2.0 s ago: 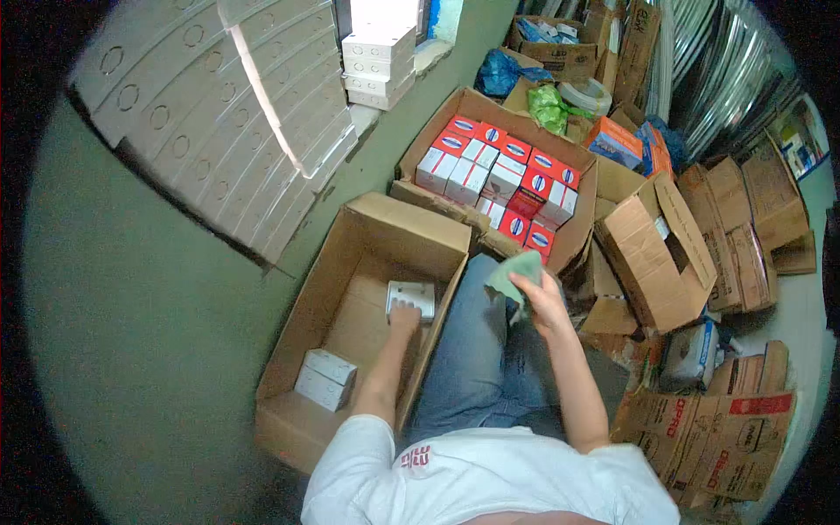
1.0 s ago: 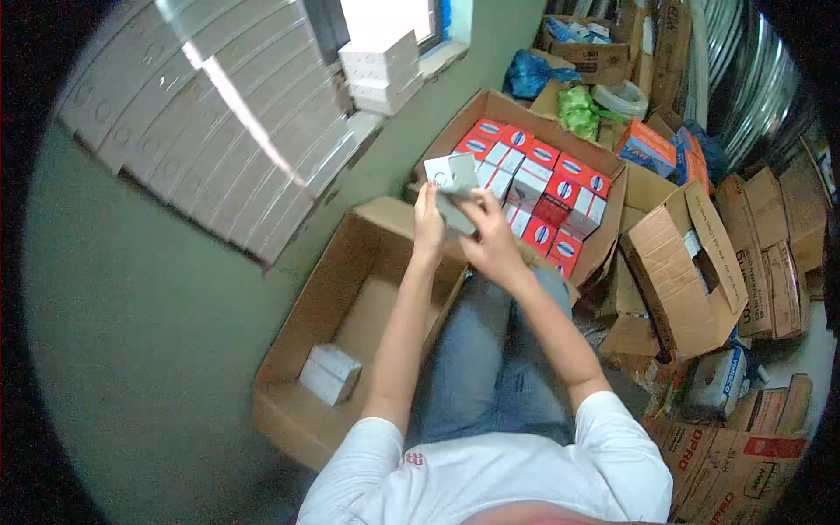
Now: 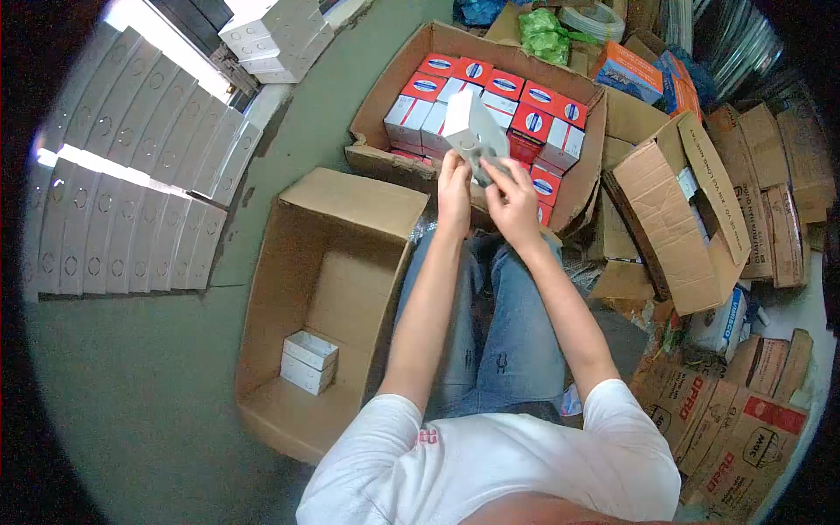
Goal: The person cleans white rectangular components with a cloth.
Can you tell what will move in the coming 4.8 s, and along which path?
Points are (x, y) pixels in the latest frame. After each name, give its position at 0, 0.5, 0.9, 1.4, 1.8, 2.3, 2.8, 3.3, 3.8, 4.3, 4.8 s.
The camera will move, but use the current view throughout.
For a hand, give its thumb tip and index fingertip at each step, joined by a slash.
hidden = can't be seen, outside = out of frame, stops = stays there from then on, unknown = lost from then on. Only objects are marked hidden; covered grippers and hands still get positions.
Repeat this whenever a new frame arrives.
white plastic electrical box: (471, 127) (472, 164) (472, 165) (481, 173) (479, 172) (463, 167) (464, 156) (473, 171) (461, 166) (456, 167) (473, 177)
green cleaning cloth: (486, 165) (434, 188) (460, 164) (491, 155) (501, 146) (471, 144) (467, 143) (466, 159) (452, 203) (500, 183) (508, 195)
left hand: (467, 161)/(470, 146) (406, 163)/(440, 158) (426, 155)/(453, 167) (429, 155)/(465, 147) (427, 154)/(462, 142) (412, 158)/(456, 142) (413, 150)/(454, 136) (435, 149)/(460, 141) (411, 152)/(448, 140) (407, 155)/(435, 138) (425, 152)/(457, 146)
right hand: (494, 185)/(486, 160) (450, 214)/(440, 193) (477, 197)/(469, 168) (491, 191)/(483, 166) (500, 181)/(487, 155) (481, 173)/(464, 156) (470, 177)/(465, 156) (475, 188)/(461, 165) (467, 236)/(453, 215) (504, 218)/(496, 193) (510, 233)/(502, 201)

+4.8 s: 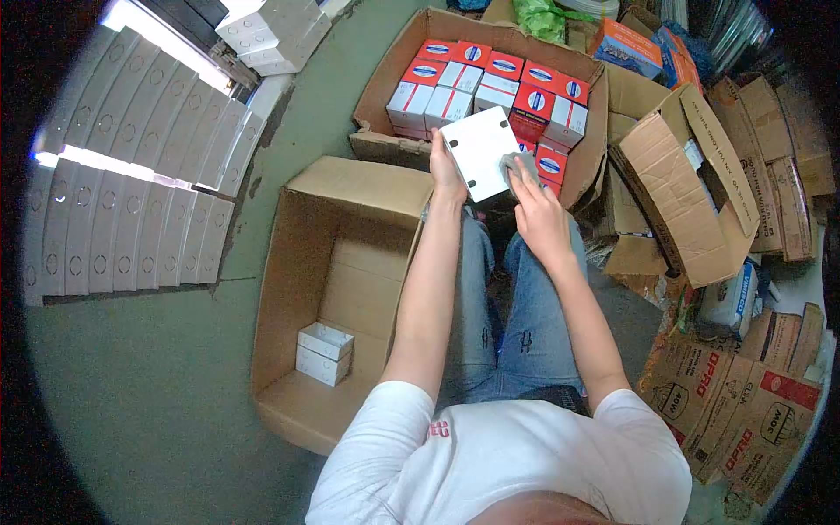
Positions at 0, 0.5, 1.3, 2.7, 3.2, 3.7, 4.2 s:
white plastic electrical box: (482, 154) (491, 163) (503, 169) (496, 160) (483, 150) (495, 150) (483, 154)
green cleaning cloth: (518, 168) (508, 158) (535, 150) (484, 162) (502, 153) (475, 142) hidden
left hand: (432, 131)/(463, 124) (445, 130)/(477, 129) (462, 131)/(495, 133) (449, 133)/(476, 137) (432, 135)/(466, 124) (427, 141)/(465, 131) (444, 138)/(476, 146)
right hand: (523, 206)/(513, 174) (524, 192)/(509, 172) (556, 185)/(534, 160) (496, 193)/(478, 166) (504, 182)/(492, 149) (480, 175)/(473, 142) (507, 151)/(496, 131)

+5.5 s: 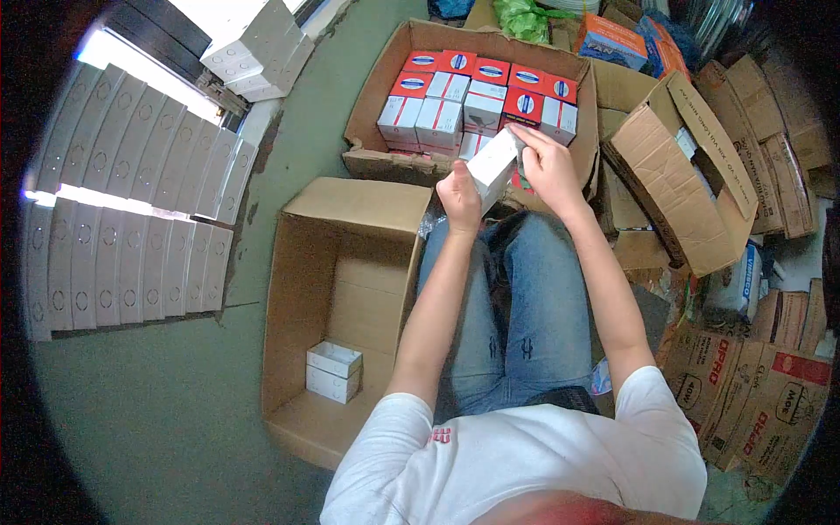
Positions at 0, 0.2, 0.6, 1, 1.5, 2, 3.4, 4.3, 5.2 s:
white plastic electrical box: (493, 169) (499, 175) (488, 158) (484, 165) (486, 161) (485, 161) (494, 168) (484, 150) (482, 155)
green cleaning cloth: (522, 164) (525, 169) (509, 174) (494, 179) (472, 186) (485, 168) (530, 149) (543, 138) (455, 159)
left hand: (455, 162)/(478, 166) (471, 149)/(487, 145) (472, 159)/(486, 155) (434, 150)/(452, 181) (421, 149)/(442, 175) (423, 149)/(441, 169) (436, 144)/(470, 155) (478, 170)/(482, 150) (427, 151)/(451, 165)
right hand: (528, 147)/(514, 126) (531, 145)/(517, 133) (512, 165)/(496, 144) (499, 177)/(490, 152) (483, 201)/(470, 180) (498, 198)/(472, 172) (538, 146)/(532, 124) (556, 127)/(544, 119) (468, 189)/(451, 160)

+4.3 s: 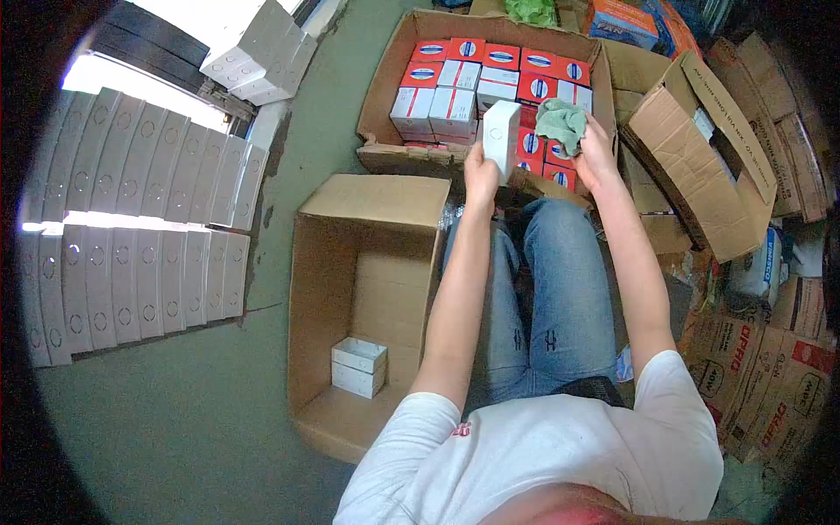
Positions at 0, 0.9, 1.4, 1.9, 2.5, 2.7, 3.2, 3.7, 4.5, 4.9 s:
white plastic electrical box: (500, 139) (499, 144) (499, 149) (503, 170) (523, 185) (537, 139) (512, 130) (518, 134) (513, 141) (520, 145)
green cleaning cloth: (560, 125) (472, 152) (494, 147) (519, 158) (541, 197) (539, 189) (530, 162) (533, 165) (578, 139) (540, 150)
left hand: (496, 160)/(498, 138) (442, 143)/(468, 156) (448, 145)/(472, 157) (471, 142)/(481, 165) (491, 148)/(497, 161) (478, 137)/(464, 128) (504, 141)/(498, 135) (508, 145)/(502, 135) (483, 137)/(491, 137) (511, 143)/(503, 142)
right hand: (573, 113)/(560, 105) (487, 182)/(467, 152) (503, 183)/(488, 153) (531, 166)/(519, 143) (541, 220)/(533, 195) (544, 189)/(533, 181) (541, 173)/(528, 152) (542, 181)/(535, 154) (583, 130)/(574, 110) (541, 180)/(538, 174)

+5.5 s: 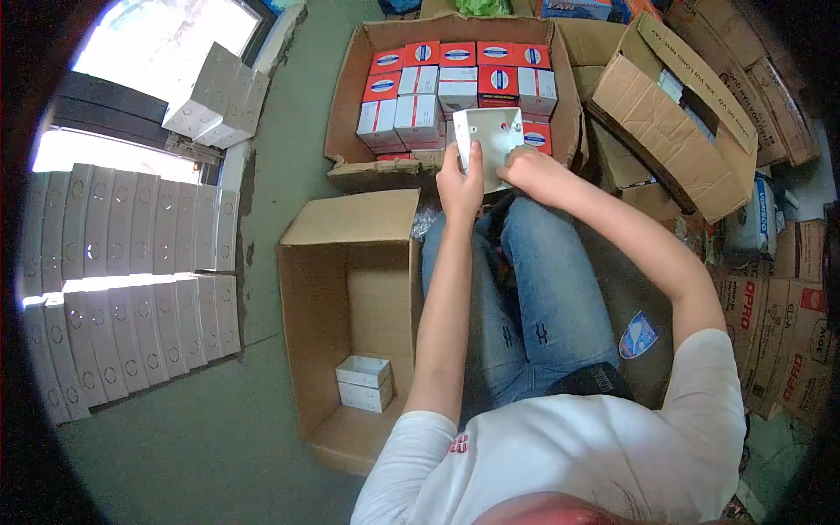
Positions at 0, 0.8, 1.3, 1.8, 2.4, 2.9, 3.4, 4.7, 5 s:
white plastic electrical box: (488, 146) (475, 144) (467, 137) (451, 132) (460, 141) (477, 146) (496, 153) (473, 131) (477, 143)
green cleaning cloth: (507, 164) (498, 155) (516, 133) (469, 116) (502, 114) (482, 99) (497, 110) (508, 92) (500, 112)
left hand: (477, 145)/(468, 147) (463, 144)/(452, 144) (464, 143)/(449, 150) (455, 150)/(438, 152) (454, 151)/(438, 147) (463, 152)/(451, 144) (477, 154)/(467, 147) (447, 145)/(441, 132) (451, 155)/(448, 152)
right hand: (513, 179)/(510, 175) (504, 177)/(493, 168) (502, 159)/(503, 155) (462, 143)/(461, 107) (541, 95)/(526, 90) (492, 105)/(484, 83) (512, 115)/(487, 101) (514, 105)/(504, 85) (515, 113)/(510, 105)

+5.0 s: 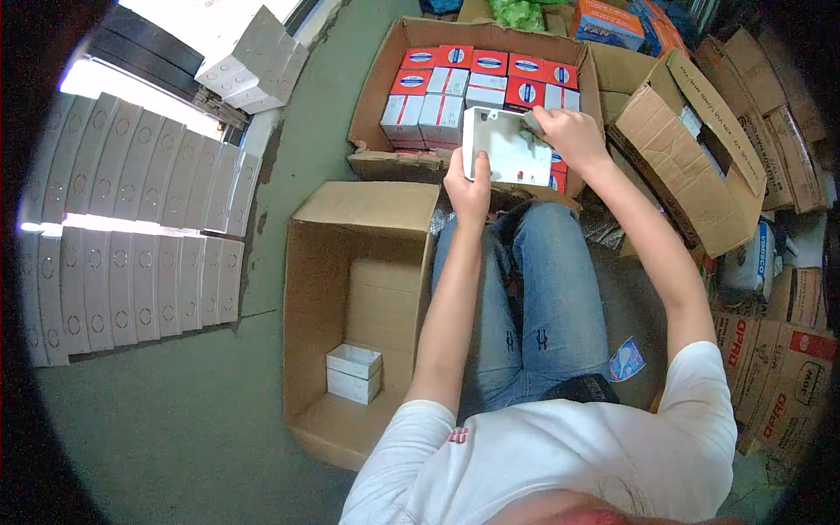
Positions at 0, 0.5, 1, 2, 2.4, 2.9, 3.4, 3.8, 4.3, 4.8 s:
white plastic electrical box: (508, 147) (513, 149) (520, 149) (506, 149) (524, 152) (534, 163) (528, 163) (536, 172) (461, 109) (242, 26)
green cleaning cloth: (533, 122) (532, 125) (535, 128) (531, 132) (540, 130) (543, 134) (531, 136) (512, 140) (577, 116) (504, 152)
left hand: (482, 155)/(479, 151) (488, 155)/(485, 152) (499, 156)/(491, 153) (487, 152)/(488, 159) (504, 161)/(500, 159) (517, 170)/(509, 157) (515, 169)/(508, 156) (526, 173)/(512, 156) (415, 104)/(417, 114) (233, 30)/(215, 12)
right hand: (547, 124)/(544, 116) (542, 124)/(538, 118) (544, 127)/(543, 122) (548, 147)/(541, 128) (549, 142)/(546, 123) (551, 144)/(541, 133) (544, 142)/(528, 117) (524, 138)/(518, 130) (572, 121)/(570, 119) (506, 149)/(508, 149)

